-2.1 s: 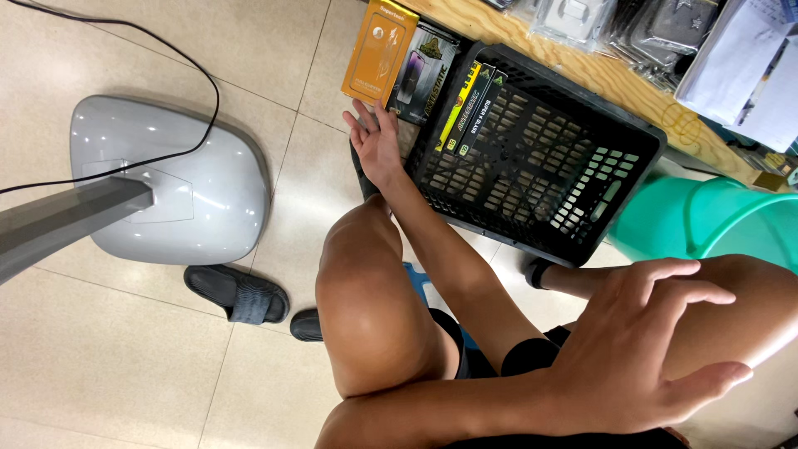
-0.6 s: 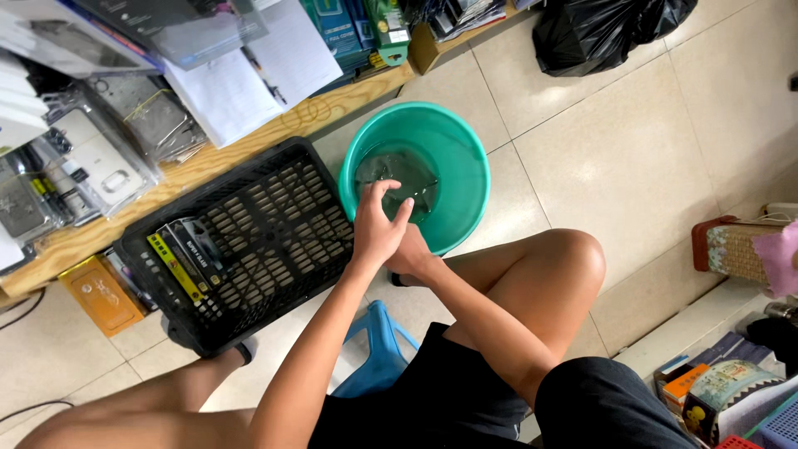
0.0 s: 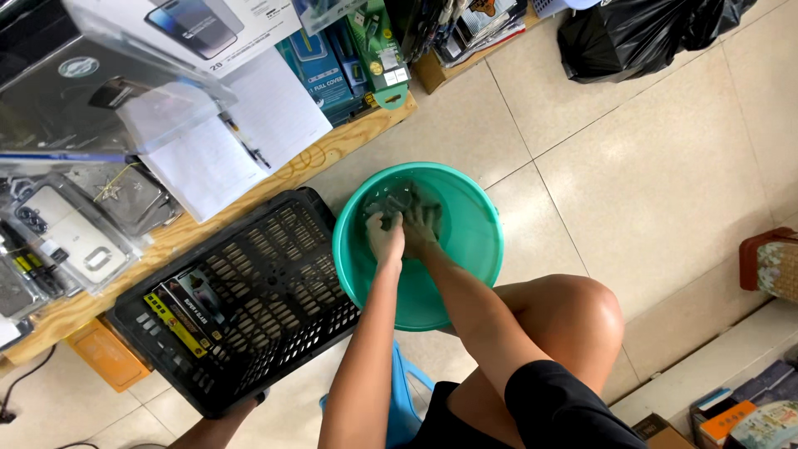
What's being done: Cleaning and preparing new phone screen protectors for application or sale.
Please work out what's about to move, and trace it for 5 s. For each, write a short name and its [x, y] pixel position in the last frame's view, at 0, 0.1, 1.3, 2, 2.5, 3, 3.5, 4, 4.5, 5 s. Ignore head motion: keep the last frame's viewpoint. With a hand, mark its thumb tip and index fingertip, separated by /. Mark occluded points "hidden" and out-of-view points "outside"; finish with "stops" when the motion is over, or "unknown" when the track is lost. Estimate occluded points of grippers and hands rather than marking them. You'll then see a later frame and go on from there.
gray microfiber cloth: [397, 207] [396, 206] [401, 235] [388, 234] [399, 231] [391, 226] [386, 229] [407, 256] [435, 227] [386, 234]
left hand: [395, 209]/[377, 213] [397, 210]/[377, 214] [384, 209]/[390, 218] [376, 221]/[372, 229] [399, 222]/[412, 219] [388, 231]/[376, 238] [383, 229]/[363, 219] [428, 243]/[413, 215] [412, 237]/[411, 223] [403, 216]/[379, 202]
right hand: [387, 243]/[390, 215] [389, 239]/[389, 213] [403, 206]/[419, 199] [387, 212]/[392, 219] [388, 212]/[401, 225] [395, 215]/[397, 199] [395, 214]/[410, 211] [396, 251]/[407, 249] [484, 186]/[481, 190] [391, 256]/[400, 217]

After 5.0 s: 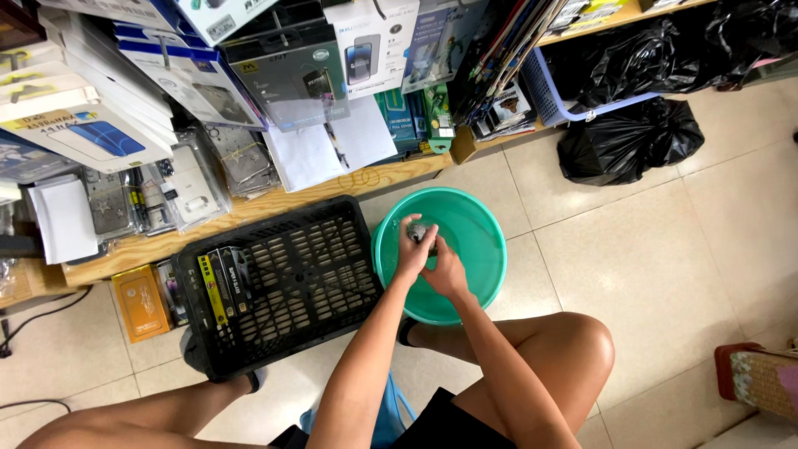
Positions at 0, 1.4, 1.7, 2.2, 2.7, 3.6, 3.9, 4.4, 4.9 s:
gray microfiber cloth: [421, 236] [430, 264] [426, 253] [440, 249] [453, 254] [434, 257] [430, 259] [456, 258] [437, 260]
left hand: [436, 227]/[419, 216] [437, 223]/[445, 241] [420, 227]/[434, 235] [433, 232]/[433, 230] [439, 255]/[451, 246] [424, 263]/[425, 260] [424, 269]/[423, 266] [432, 267]/[455, 237] [434, 245]/[434, 253]
right hand: [415, 267]/[429, 238] [414, 274]/[418, 272] [427, 268]/[434, 269] [436, 265]/[445, 269] [440, 264]/[454, 263] [441, 259]/[445, 262] [439, 257]/[441, 262] [443, 267]/[452, 265] [426, 271]/[436, 280]

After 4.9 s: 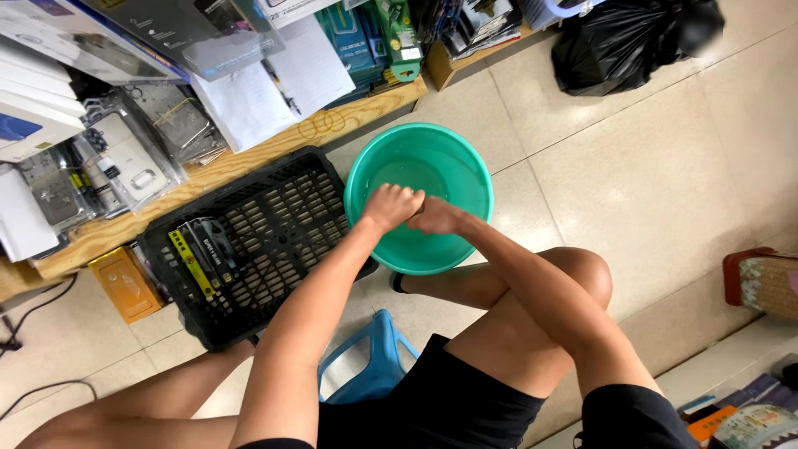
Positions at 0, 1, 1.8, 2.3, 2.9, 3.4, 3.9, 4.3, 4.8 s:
gray microfiber cloth: [418, 208] [410, 209] [424, 202] [409, 182] [266, 261] [236, 278] [113, 309] [134, 293] [172, 295]
green plastic bucket: [419, 197] [419, 197] [418, 182] [414, 166] [401, 176] stops
left hand: [412, 193]/[413, 201] [404, 217]/[403, 217] [424, 261]/[406, 235] [431, 243]/[414, 208] [305, 284]/[303, 255] [307, 301]/[294, 277] [132, 330]/[146, 286] [150, 280]/[176, 252] [196, 303]/[181, 280]
right hand: [406, 222]/[418, 230] [417, 209]/[422, 208] [422, 211]/[436, 203] [410, 194]/[424, 182] [265, 271]/[267, 250] [200, 325]/[198, 309] [113, 307]/[102, 305] [79, 287]/[66, 276] [156, 252]/[141, 244]

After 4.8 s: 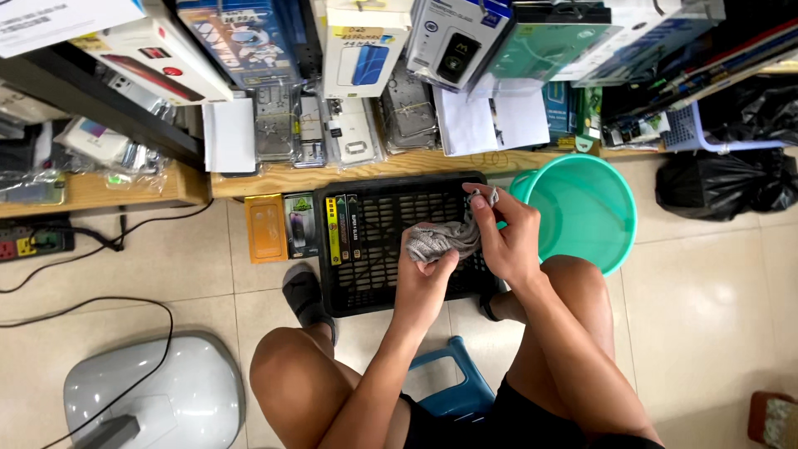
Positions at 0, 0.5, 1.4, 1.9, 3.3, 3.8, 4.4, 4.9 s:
gray microfiber cloth: [449, 237] [467, 218] [454, 251] [467, 236] [453, 220] [445, 219] [444, 213] [469, 222]
left hand: [454, 250]/[437, 230] [448, 236]/[434, 219] [427, 244]/[427, 224] [428, 254]/[430, 234] [433, 219]/[427, 211] [341, 217]/[361, 242] [360, 214]/[372, 226] [369, 223]/[355, 260]
right hand: [480, 198]/[466, 188] [512, 204]/[500, 192] [494, 189]/[471, 192] [495, 190]/[485, 172] [489, 194]/[469, 186] [538, 169]/[518, 180] [508, 189]/[518, 204] [574, 163]/[588, 205]

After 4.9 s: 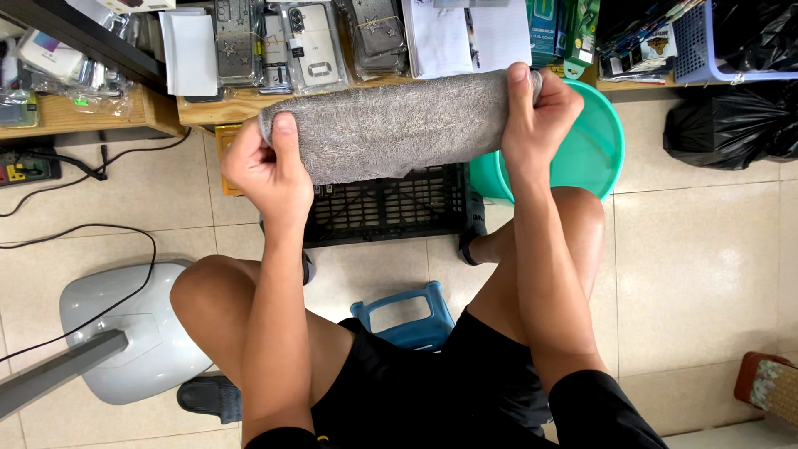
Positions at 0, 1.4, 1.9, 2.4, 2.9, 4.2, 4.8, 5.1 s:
gray microfiber cloth: [399, 127] [403, 113] [393, 112] [395, 100] [398, 107] [390, 96] [398, 107] [396, 107]
left hand: [281, 118]/[276, 162] [280, 114]/[286, 109] [274, 113]/[279, 120] [285, 118]/[253, 79] [292, 115]/[256, 71] [288, 119]/[261, 75] [269, 114]/[267, 112] [264, 114]/[257, 119]
right hand: [520, 64]/[539, 116] [546, 74]/[532, 93] [542, 71]/[525, 83] [533, 71]/[529, 70] [547, 69]/[548, 51] [501, 66]/[521, 23] [544, 57]/[536, 55] [541, 58]/[539, 57]

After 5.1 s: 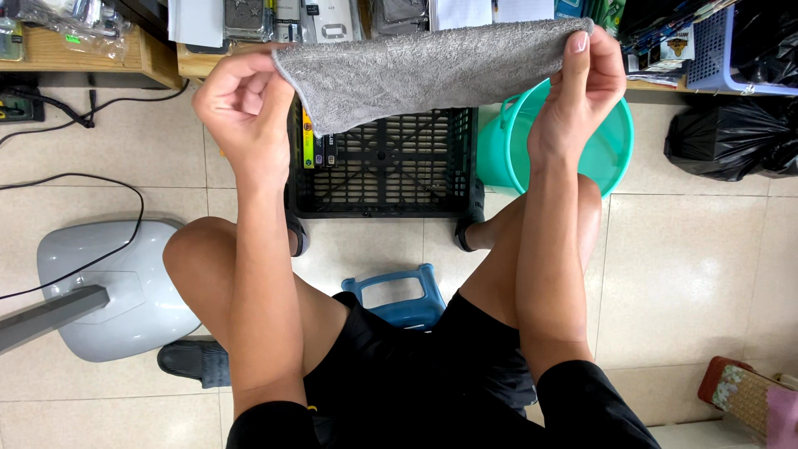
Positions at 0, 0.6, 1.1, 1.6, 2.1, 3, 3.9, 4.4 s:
gray microfiber cloth: [426, 75] [424, 76] [417, 78] [409, 98] [420, 105] [382, 113] [395, 96] [477, 70]
left hand: [287, 66]/[279, 71] [290, 58]/[263, 40] [288, 53]/[265, 29] [411, 109]/[404, 92] [410, 108]/[409, 96] [336, 72]/[329, 53] [433, 110]/[437, 96] [462, 164]/[478, 151]
right hand: [581, 39]/[577, 38] [567, 43]/[596, 25] [553, 41]/[564, 23] [413, 109]/[423, 89] [417, 115]/[430, 83] [433, 119]/[439, 117] [455, 108]/[407, 88] [564, 99]/[497, 47]

